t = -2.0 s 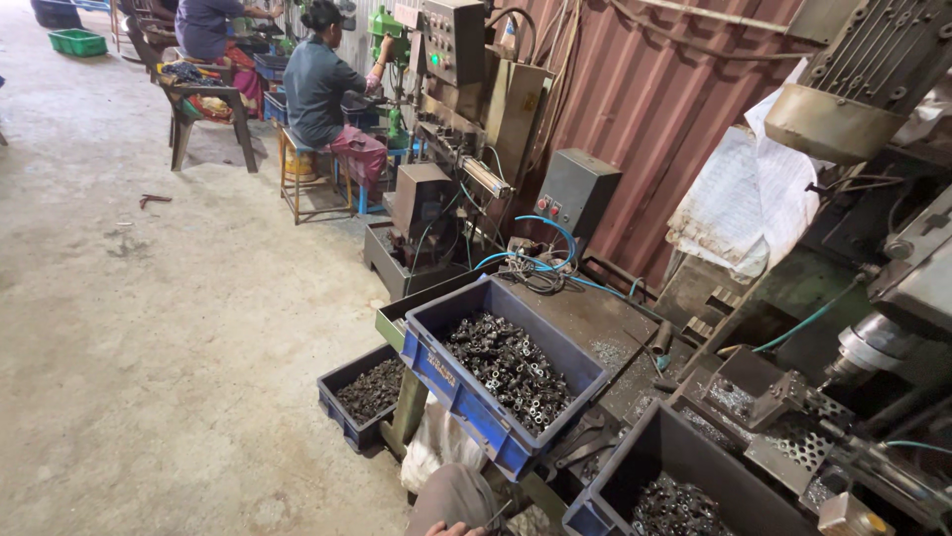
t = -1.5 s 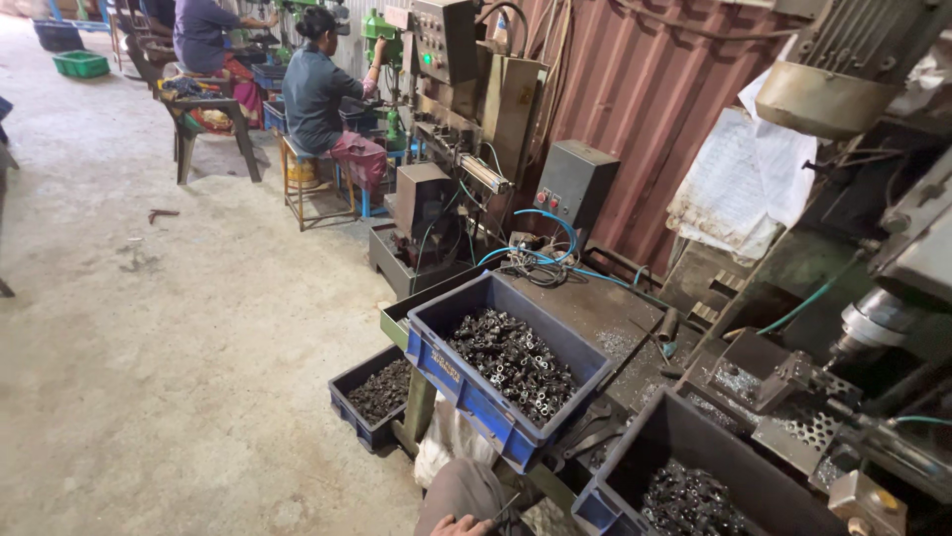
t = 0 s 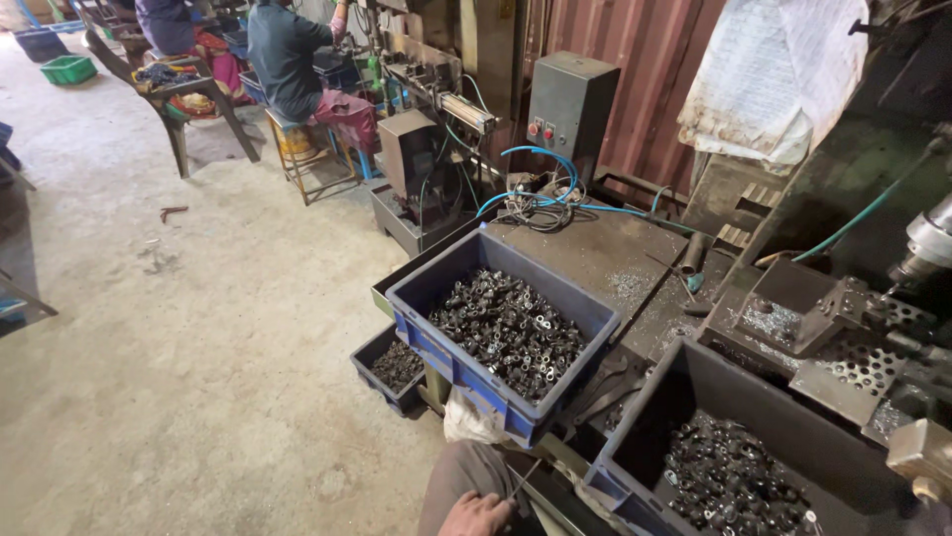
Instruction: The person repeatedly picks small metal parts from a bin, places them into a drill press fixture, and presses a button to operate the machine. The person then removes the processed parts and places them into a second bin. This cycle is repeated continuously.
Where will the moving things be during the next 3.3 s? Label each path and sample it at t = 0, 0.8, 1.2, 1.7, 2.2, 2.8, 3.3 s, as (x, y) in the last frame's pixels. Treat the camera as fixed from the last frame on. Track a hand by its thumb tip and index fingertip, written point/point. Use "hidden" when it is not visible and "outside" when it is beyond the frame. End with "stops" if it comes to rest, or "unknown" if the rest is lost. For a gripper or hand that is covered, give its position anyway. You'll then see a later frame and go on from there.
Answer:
thin metal rod tool: (522, 482) (517, 472) (549, 408) hidden hidden hidden hidden
small metal eyelet part: hidden (804, 535) outside outside outside outside (883, 389)
left hand: (510, 522)/(518, 500) (501, 533)/(512, 488) (531, 443)/(545, 411) (829, 327)/(840, 319) (845, 308)/(830, 315) (717, 398)/(721, 389) (703, 406)/(709, 401)
right hand: (832, 502)/(837, 497) (825, 518)/(835, 515) outside outside outside outside (893, 395)/(897, 393)

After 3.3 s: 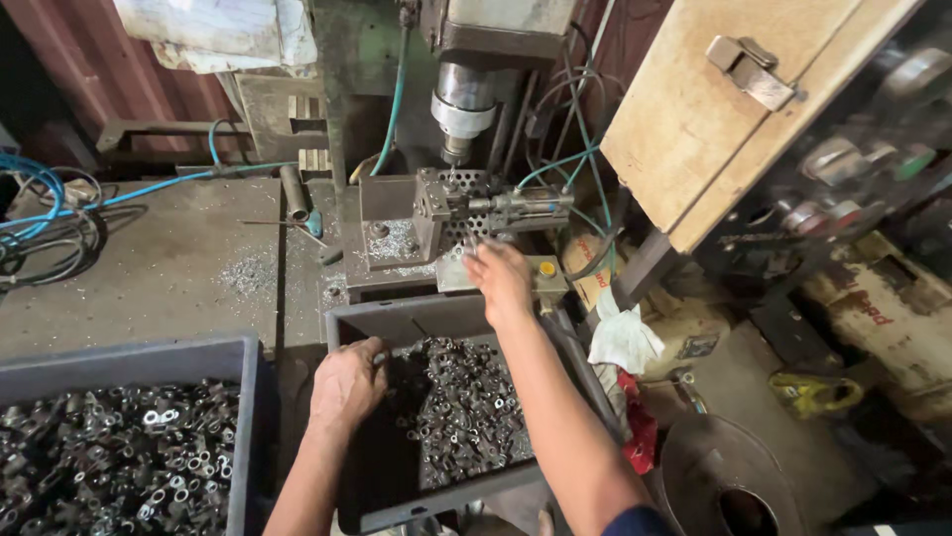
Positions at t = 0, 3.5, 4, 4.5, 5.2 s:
right hand: (482, 249)/(482, 244) (599, 471)/(594, 452) (769, 513)/(737, 485) (702, 472)/(679, 427) (498, 470)/(489, 467)

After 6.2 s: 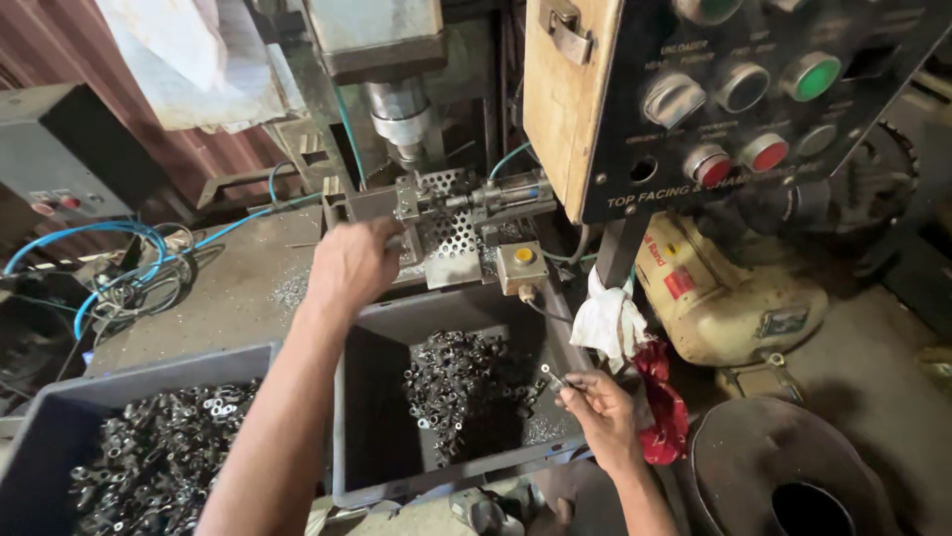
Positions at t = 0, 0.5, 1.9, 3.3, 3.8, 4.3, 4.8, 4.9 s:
small metal eyelet part: (555, 377) (557, 376) (461, 207) hidden hidden hidden hidden hidden
left hand: (392, 245)/(398, 231) (418, 252)/(421, 247) (389, 381)/(396, 354) (266, 404)/(270, 391) (261, 456)/(259, 459) (265, 449)/(267, 451) (262, 433)/(263, 436) (259, 429)/(261, 432)
right hand: (567, 393)/(567, 378) (569, 394)/(569, 379) (469, 200)/(471, 199) (533, 453)/(528, 417) (499, 466)/(561, 370) (500, 417)/(508, 389) stops

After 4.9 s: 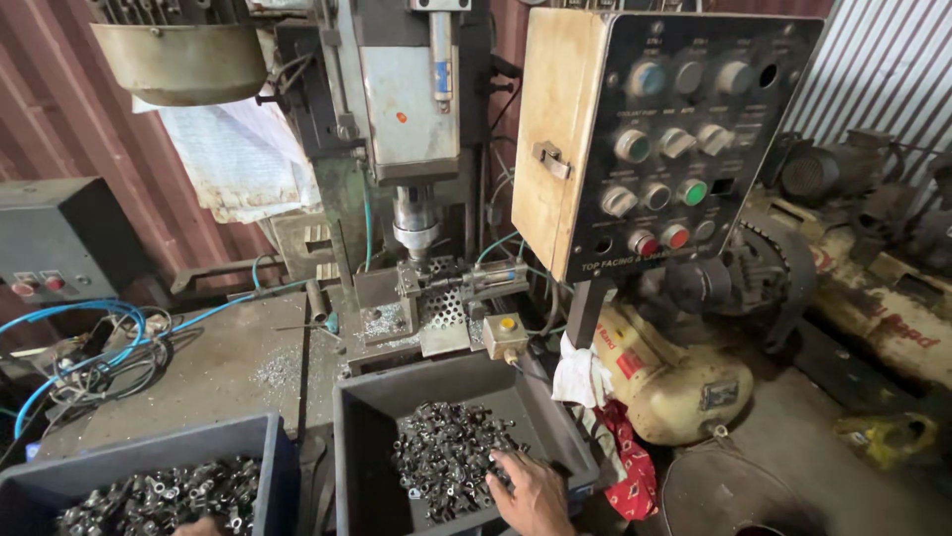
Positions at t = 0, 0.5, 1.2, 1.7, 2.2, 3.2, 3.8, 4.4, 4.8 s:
thin metal rod tool: hidden (380, 460) (431, 448) (396, 436) hidden hidden (391, 415) stops
small metal eyelet part: hidden (428, 488) (463, 490) (559, 419) (552, 436) (549, 437) (465, 346) (448, 298) (441, 294)
left hand: (235, 517)/(235, 522) (408, 498)/(418, 498) (464, 520)/(452, 507) (408, 477)/(413, 442) (395, 301)/(395, 307) (408, 303)/(398, 303) (378, 449)/(384, 426) stops
right hand: (490, 476)/(494, 453) (437, 526)/(431, 479) (484, 501)/(473, 486) (563, 433)/(564, 419) (559, 451)/(560, 439) (558, 453)/(560, 441) (477, 353)/(475, 346) (454, 293)/(456, 292) (444, 308)/(443, 296)

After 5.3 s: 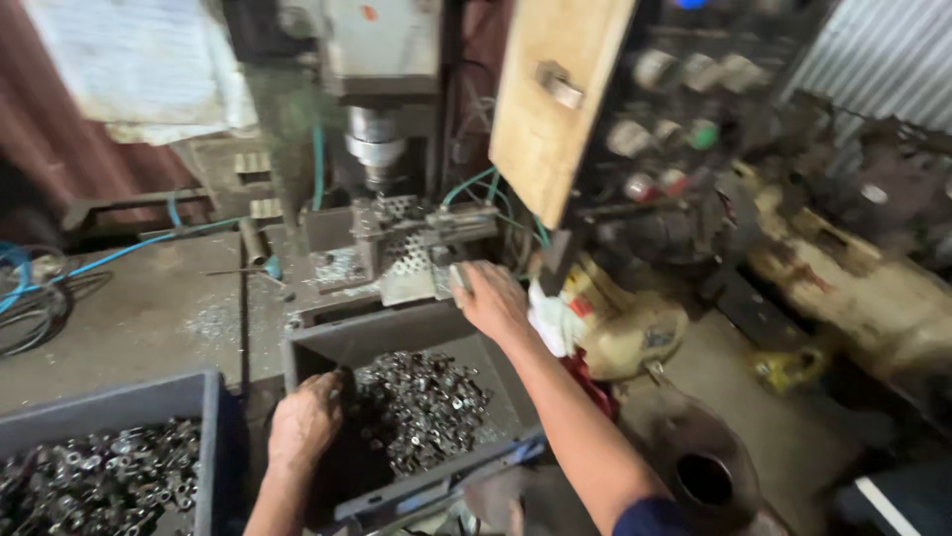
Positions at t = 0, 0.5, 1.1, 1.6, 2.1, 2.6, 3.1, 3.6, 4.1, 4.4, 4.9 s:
thin metal rod tool: hidden hidden hidden hidden (169, 529) (238, 490) (302, 453) (363, 418) hidden hidden hidden
small metal eyelet part: hidden hidden hidden hidden outside (409, 497) (467, 454) (522, 363) (505, 377) (500, 382) (498, 386)
left hand: (334, 394)/(339, 376) (203, 416)/(190, 402) (151, 464)/(136, 457) (150, 447)/(134, 451) outside (390, 497)/(396, 493) (419, 480)/(419, 475) (360, 462)/(361, 430) (350, 308)/(349, 302) (356, 244)/(354, 249) (359, 239)/(353, 245)
right hand: (461, 283)/(467, 258) (470, 407)/(478, 377) (472, 413)/(479, 390) (471, 410)/(477, 389) (641, 390)/(655, 375) (458, 526)/(453, 463) (469, 458)/(462, 452) (521, 374)/(527, 360) (511, 391)/(512, 382) (506, 398)/(507, 387) (507, 403)/(506, 391)

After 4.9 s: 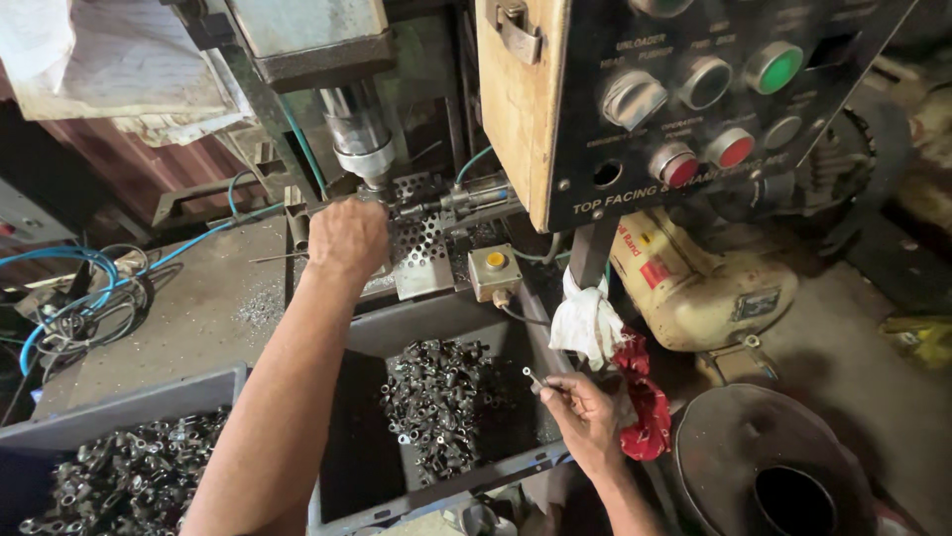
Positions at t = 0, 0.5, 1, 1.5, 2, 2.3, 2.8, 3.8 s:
thin metal rod tool: hidden hidden (377, 343) (374, 343) (374, 344) (372, 344) (346, 333) (139, 437)
small metal eyelet part: (534, 378) (539, 369) (431, 264) (450, 250) (433, 213) (424, 202) hidden hidden
left hand: (369, 223)/(366, 229) (359, 273)/(362, 264) (369, 386)/(375, 364) (369, 385)/(374, 363) (368, 389)/(374, 364) (366, 385)/(372, 359) (347, 382)/(347, 351) (161, 459)/(167, 477)
right hand: (547, 395)/(547, 381) (551, 379)/(552, 366) (444, 256)/(444, 253) (466, 243)/(468, 240) (439, 201)/(443, 201) (450, 246)/(458, 225) (495, 288)/(513, 249) (510, 399)/(519, 375)

